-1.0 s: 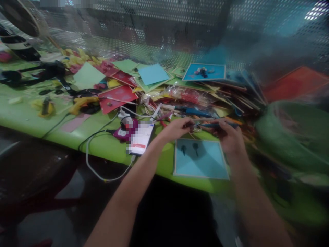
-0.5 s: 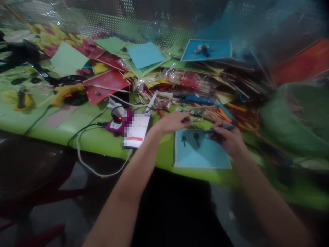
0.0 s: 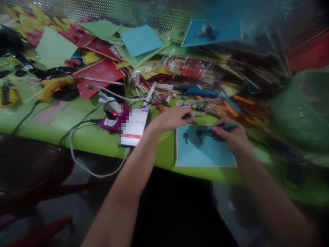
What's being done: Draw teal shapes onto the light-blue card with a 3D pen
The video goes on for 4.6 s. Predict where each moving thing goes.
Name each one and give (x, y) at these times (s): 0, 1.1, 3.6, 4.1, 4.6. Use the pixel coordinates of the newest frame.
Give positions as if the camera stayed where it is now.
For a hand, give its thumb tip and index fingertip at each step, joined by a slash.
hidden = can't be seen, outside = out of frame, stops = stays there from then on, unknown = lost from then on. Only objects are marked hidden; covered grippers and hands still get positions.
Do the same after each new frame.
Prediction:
dark blue pen: (220, 130) (238, 124) hidden hidden hidden
red pen: (161, 109) hidden (164, 109) (219, 106) (251, 111)
left hand: (189, 120)/(190, 120) (190, 95)/(189, 96) (221, 128)/(222, 129) (209, 109)/(207, 107) (208, 112)/(201, 116)
right hand: (210, 127)/(214, 128) (231, 120)/(233, 123) (169, 116)/(175, 113) (236, 101)/(241, 105) (267, 99)/(257, 110)

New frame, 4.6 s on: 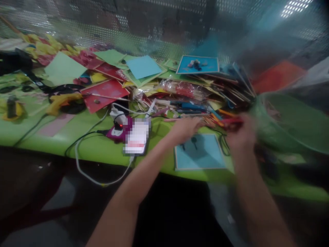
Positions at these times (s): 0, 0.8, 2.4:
red pen: (230, 121) (211, 136) (220, 131)
left hand: (200, 123)/(195, 126) (182, 136)/(177, 133) (195, 131)/(204, 126)
right hand: (240, 113)/(235, 121) (205, 134)/(208, 135) (217, 129)/(218, 130)

